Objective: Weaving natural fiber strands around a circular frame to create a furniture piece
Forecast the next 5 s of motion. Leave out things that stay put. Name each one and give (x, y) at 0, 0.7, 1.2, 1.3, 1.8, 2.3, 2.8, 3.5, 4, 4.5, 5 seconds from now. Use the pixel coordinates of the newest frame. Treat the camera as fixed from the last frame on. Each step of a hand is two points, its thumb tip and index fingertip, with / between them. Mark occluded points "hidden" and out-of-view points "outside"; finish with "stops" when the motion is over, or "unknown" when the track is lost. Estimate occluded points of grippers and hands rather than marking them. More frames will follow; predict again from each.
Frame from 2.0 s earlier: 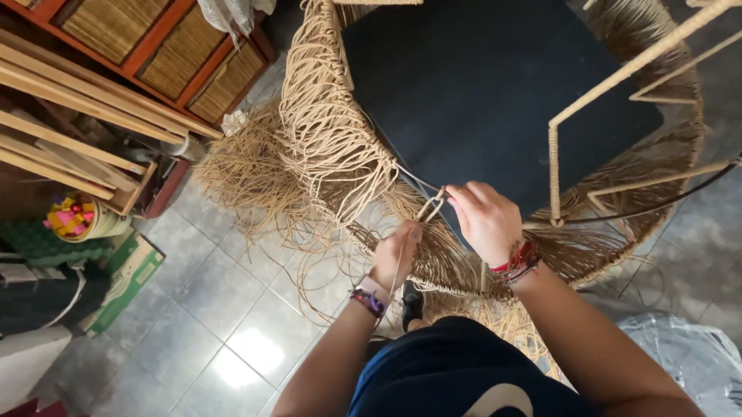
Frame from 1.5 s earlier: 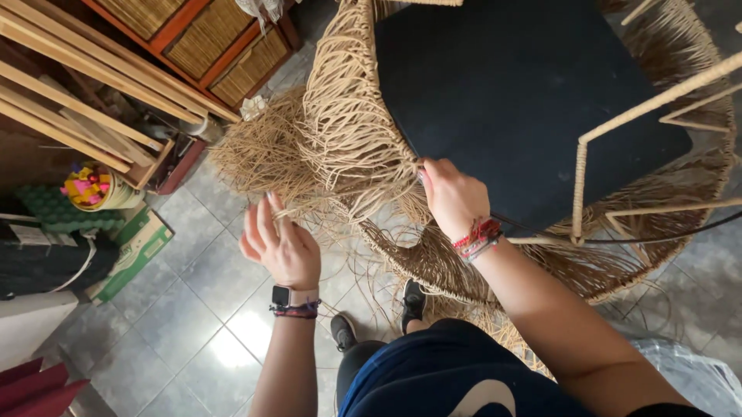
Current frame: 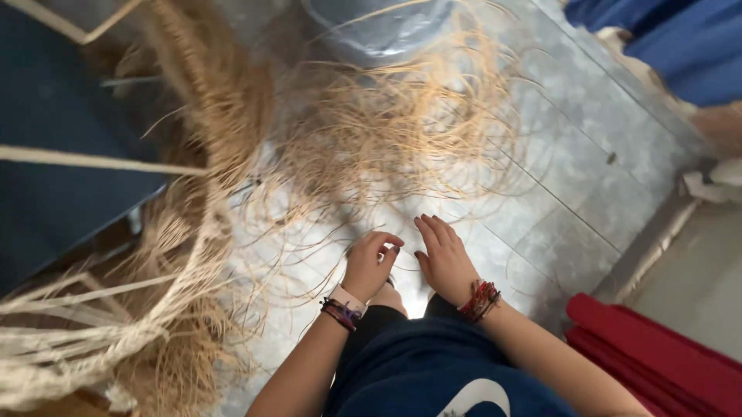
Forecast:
tan fiber strand: hidden hidden hidden hidden (448, 29) (463, 58) (501, 34) (544, 79) (566, 186) (611, 168) (596, 98)
left hand: (398, 249)/(403, 245) (534, 171)/(536, 161) (441, 125)/(448, 117) (434, 114)/(441, 107) (424, 82)/(430, 79) (442, 45)/(464, 51) (512, 75)/(516, 81) (556, 96)/(555, 110) (534, 108)/(551, 99) (624, 197)/(614, 196) (637, 114)/(639, 129)
right hand: (419, 254)/(415, 220) (535, 168)/(535, 140) (467, 94)/(465, 83) (464, 77)/(460, 72) (448, 28)/(446, 37) (467, 57)/(466, 67) outside (549, 41)/(533, 70) (579, 200)/(562, 204) (583, 118)/(576, 130) (595, 65)/(592, 96)

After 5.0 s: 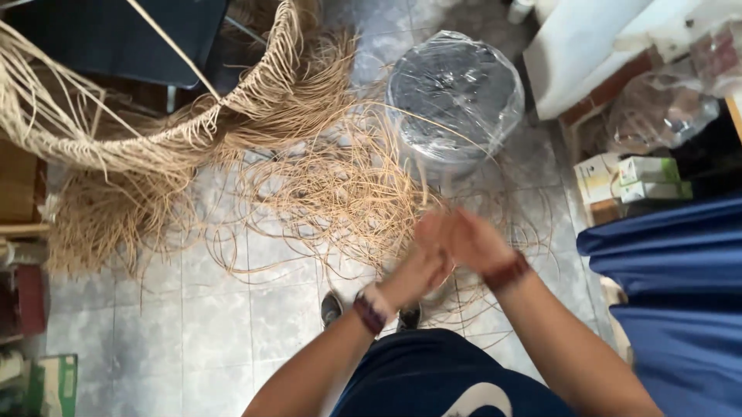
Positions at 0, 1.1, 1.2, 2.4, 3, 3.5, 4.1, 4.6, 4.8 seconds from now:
tan fiber strand: (435, 226) (401, 252) (390, 260) (132, 190) (113, 202) (141, 187) (137, 192) (107, 175) (104, 169)
left hand: (448, 257)/(448, 274) (362, 202)/(384, 192) (349, 206)/(370, 207) (67, 182)/(104, 155) (51, 181)/(88, 189) (95, 208)/(98, 191) (85, 244)/(101, 225) (84, 200)/(73, 189) (69, 225)/(45, 210)
right hand: (454, 207)/(436, 225) (424, 276)/(425, 288) (418, 270)/(410, 276) (175, 207)/(182, 220) (172, 209)/(176, 223) (177, 173)/(182, 183) (184, 172)/(197, 180) (136, 153)/(155, 157) (128, 138)/(139, 141)

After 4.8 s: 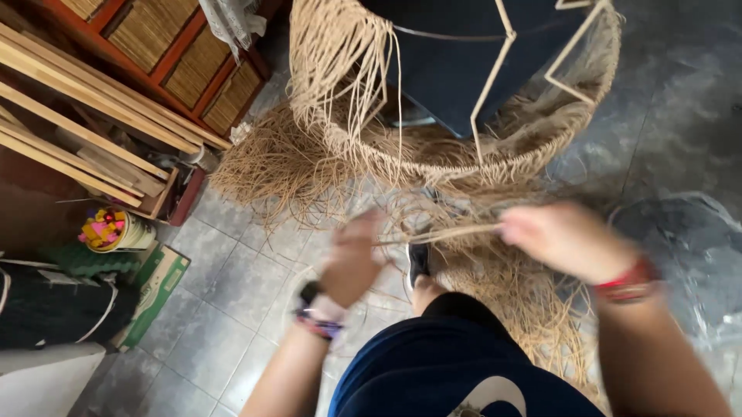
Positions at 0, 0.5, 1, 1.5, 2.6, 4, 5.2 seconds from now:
tan fiber strand: (452, 233) (447, 131) (442, 97) (444, 98) (419, 45) (456, 63) (434, 83)
left hand: (382, 255)/(367, 226) (443, 142)/(418, 121) (438, 120)/(427, 77) (446, 103)/(440, 82) (429, 70)/(430, 34) (455, 55)/(453, 42) (446, 123)/(445, 132)
right hand: (508, 231)/(504, 231) (476, 132)/(466, 132) (447, 97)/(442, 103) (456, 101)/(442, 104) (447, 45)/(451, 50) (468, 72)/(463, 73) (443, 76)/(439, 75)

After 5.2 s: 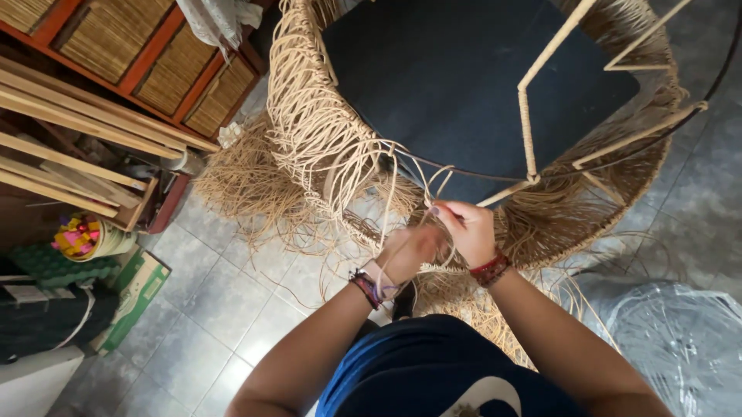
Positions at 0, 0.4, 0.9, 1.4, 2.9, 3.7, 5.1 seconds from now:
tan fiber strand: (427, 203) (422, 198) (423, 197) (421, 198) (416, 196) (431, 178) (416, 178)
left hand: (437, 248)/(434, 256) (437, 277)/(430, 281) (427, 296)/(430, 289) (438, 261)/(435, 275) (419, 278)/(409, 276) (428, 160)/(422, 161) (392, 191)/(408, 218)
right hand: (437, 208)/(432, 205) (436, 207)/(431, 204) (431, 205)/(426, 200) (426, 205)/(421, 200) (430, 207)/(425, 202) (448, 201)/(443, 191) (408, 240)/(414, 243)

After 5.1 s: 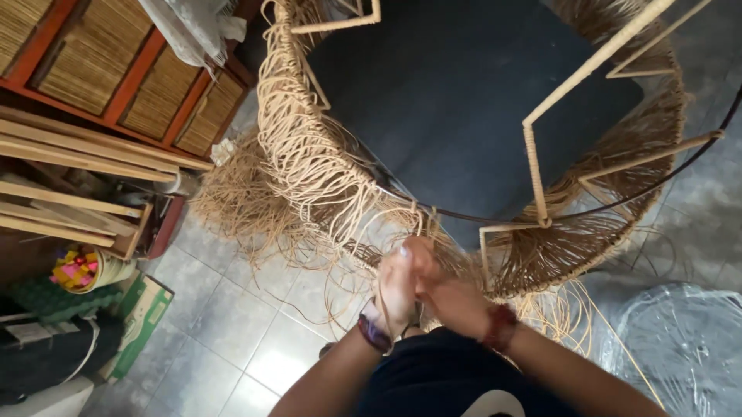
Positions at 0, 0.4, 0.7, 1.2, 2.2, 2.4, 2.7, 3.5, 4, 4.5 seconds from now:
tan fiber strand: (422, 224) (417, 224) (417, 220) (418, 222) (378, 224) hidden hidden hidden hidden hidden
left hand: (398, 239)/(416, 265) (408, 259)/(430, 262) (411, 237)/(432, 248) (429, 238)/(443, 246) (330, 299)/(324, 292) (374, 333)/(373, 326) outside outside outside outside
right hand: (417, 281)/(422, 279) (437, 213)/(437, 210) (435, 214)/(433, 210) (434, 213)/(436, 204) (427, 272)/(436, 237) (445, 374)/(456, 350) outside outside outside outside

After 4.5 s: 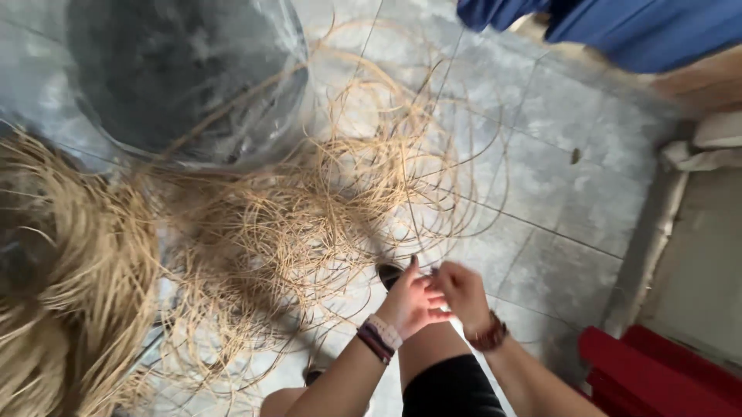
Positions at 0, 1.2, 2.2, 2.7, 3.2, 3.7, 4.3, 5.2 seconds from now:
tan fiber strand: (420, 249) (500, 344) (520, 416) (538, 333) (544, 351) (541, 318) outside outside
left hand: (417, 259)/(449, 277) (483, 413)/outside (417, 369)/(455, 363) (439, 414)/outside outside (457, 372)/(477, 384) (349, 412)/outside outside
right hand: (441, 272)/(441, 284) (490, 269)/(464, 289) outside (599, 244)/(573, 268) (567, 284)/(483, 286) (545, 347)/(461, 337) outside/(361, 415) outside

